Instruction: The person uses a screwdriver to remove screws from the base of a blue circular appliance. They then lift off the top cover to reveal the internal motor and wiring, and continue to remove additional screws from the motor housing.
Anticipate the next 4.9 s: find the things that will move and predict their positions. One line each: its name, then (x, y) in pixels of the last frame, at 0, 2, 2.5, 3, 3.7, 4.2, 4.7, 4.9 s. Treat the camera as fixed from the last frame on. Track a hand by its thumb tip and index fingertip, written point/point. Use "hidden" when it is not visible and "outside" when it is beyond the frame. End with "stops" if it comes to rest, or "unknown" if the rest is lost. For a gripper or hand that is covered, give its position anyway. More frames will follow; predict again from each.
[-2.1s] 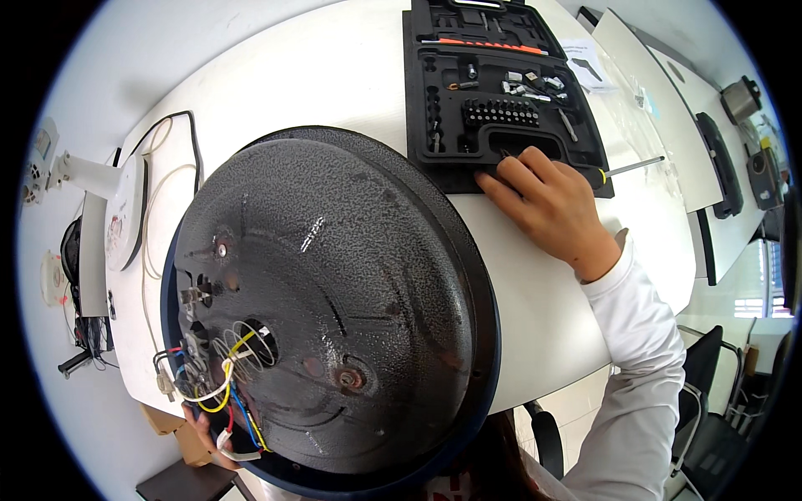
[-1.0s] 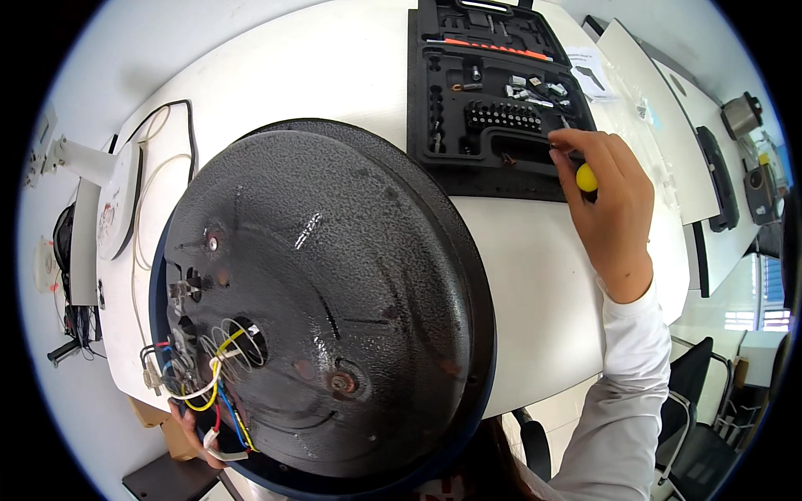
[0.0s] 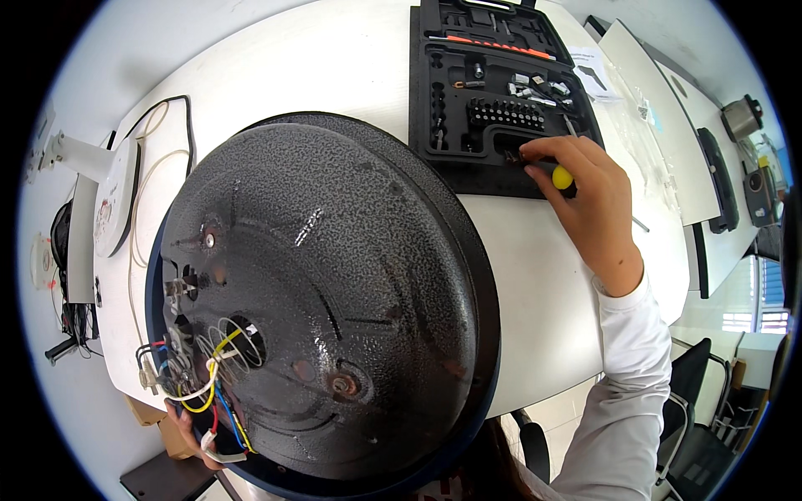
small dark screw: (521, 158) (415, 342) (403, 338) (429, 321) (338, 389) (294, 419) (290, 422) (288, 423)
left hand: (207, 412)/(186, 444) (268, 463)/(225, 418) (263, 467)/(227, 417) (262, 465)/(226, 418) (263, 462)/(232, 414) (266, 465)/(238, 412) stops

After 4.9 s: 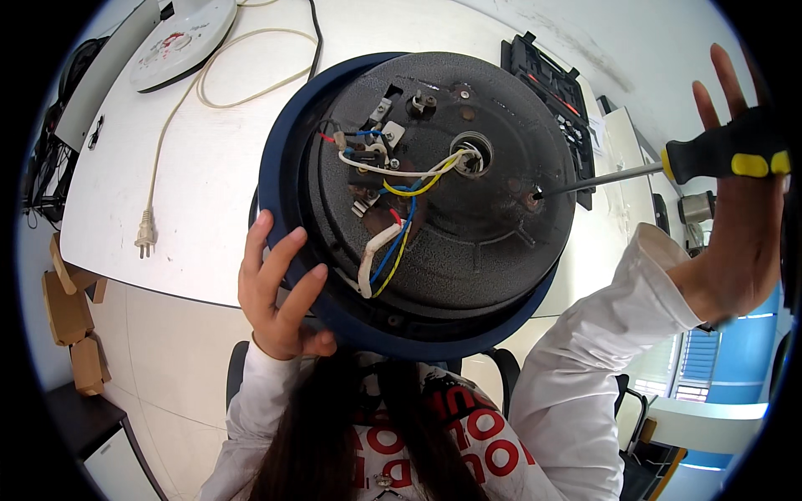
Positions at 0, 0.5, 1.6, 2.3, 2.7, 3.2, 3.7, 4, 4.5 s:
black and yellow screwdriver: (677, 163) (680, 168) (683, 161) (681, 187) (683, 193) (683, 201) (684, 204) (685, 193) (686, 172)
left hand: (339, 338)/(322, 267) (337, 333)/(321, 264) (320, 312)/(320, 261) (319, 309)/(323, 263) (319, 308)/(325, 263) (319, 305)/(325, 264) stops

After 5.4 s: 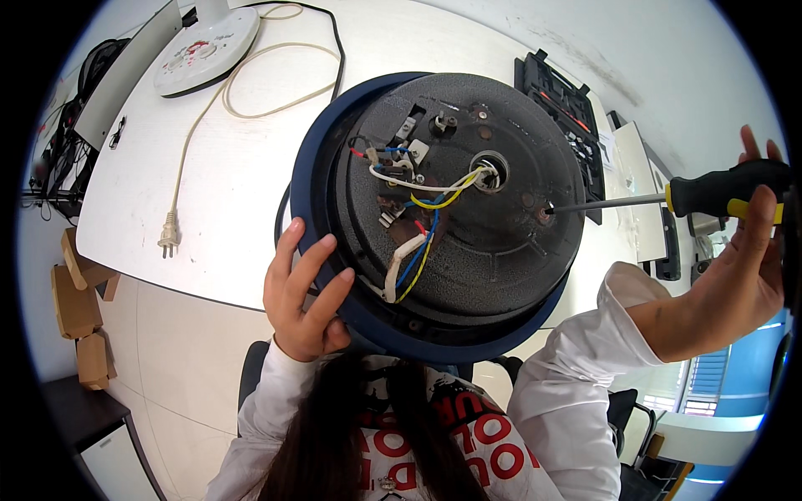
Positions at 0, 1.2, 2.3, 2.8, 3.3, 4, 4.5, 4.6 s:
black and yellow screwdriver: (679, 197) (683, 187) (685, 187) (687, 195) (696, 192) stops
left hand: (336, 308)/(350, 269) (335, 305)/(351, 269) (338, 302)/(357, 269) (330, 285)/(357, 265) (318, 284)/(343, 259) (322, 280)/(342, 257) stops

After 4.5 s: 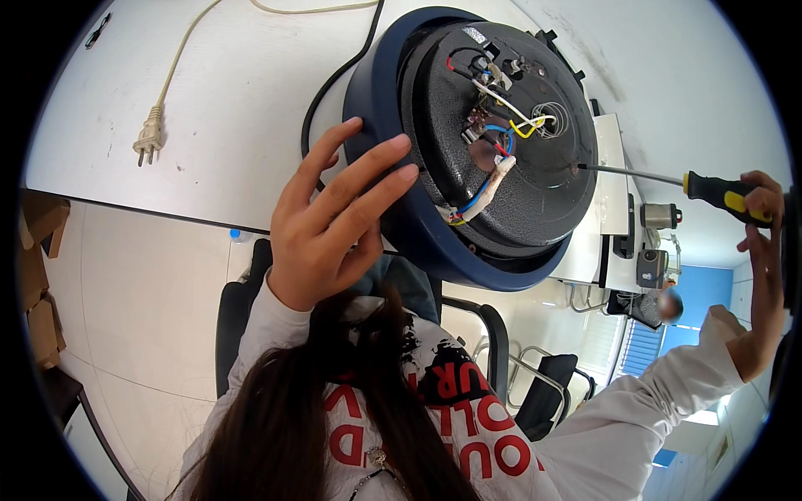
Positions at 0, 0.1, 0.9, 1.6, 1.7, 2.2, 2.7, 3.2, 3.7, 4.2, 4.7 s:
black and yellow screwdriver: (694, 187) (694, 184) (695, 181) (694, 178) (693, 177) (696, 181) (695, 179) (696, 173) (695, 177) (695, 179) (696, 171)
right hand: (757, 221)/(752, 186) (751, 216)/(750, 171) (753, 195)/(754, 150) (754, 196)/(757, 148) (751, 196)/(754, 150) (753, 196)/(757, 153) (752, 200)/(758, 161) (748, 192)/(753, 147) (751, 195)/(751, 163) (748, 194)/(750, 157) (740, 199)/(754, 150)

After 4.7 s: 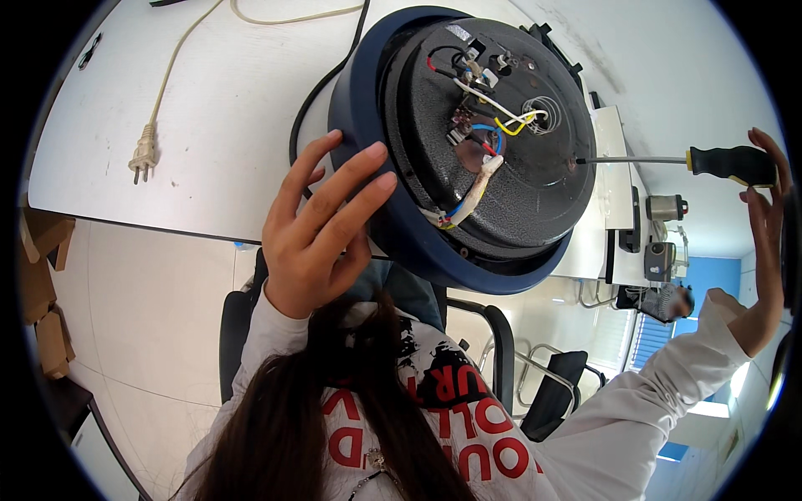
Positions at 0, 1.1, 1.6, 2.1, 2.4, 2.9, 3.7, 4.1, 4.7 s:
black and yellow screwdriver: (697, 160) (696, 177) (695, 176) (696, 175) (697, 171) (696, 170) (695, 175) (690, 171) (701, 173)
small dark screw: (580, 160) (579, 161) (578, 162) (580, 160) (580, 160) (582, 161) (585, 162) (581, 161) (604, 170)
right hand: (745, 189)/(756, 135) (744, 201)/(755, 145) (741, 201)/(753, 149) stops

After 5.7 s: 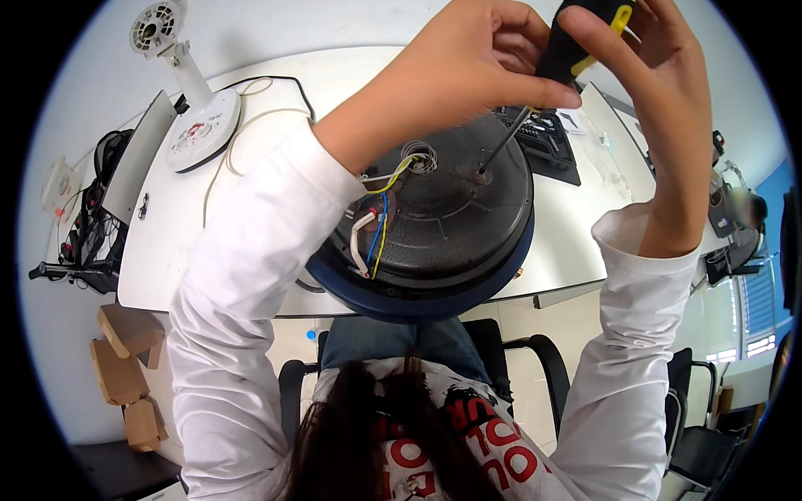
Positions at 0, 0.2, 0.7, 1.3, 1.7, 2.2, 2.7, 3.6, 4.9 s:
black and yellow screwdriver: (560, 60) (545, 54) (552, 63) (539, 61) (546, 61) (542, 58) (543, 64) (587, 64) (673, 204)
left hand: (579, 100)/(574, 67) (566, 91)/(571, 63) (562, 114)/(566, 80) (554, 92)/(555, 72) (554, 105)/(563, 73) (545, 106)/(552, 72) (550, 119)/(544, 76) (536, 123)/(547, 79) (465, 168)/(471, 162)
right hand: (566, 6)/outside (552, 10)/outside (547, 10)/outside (525, 3)/outside (529, 9)/outside (537, 18)/outside (530, 42)/outside unknown

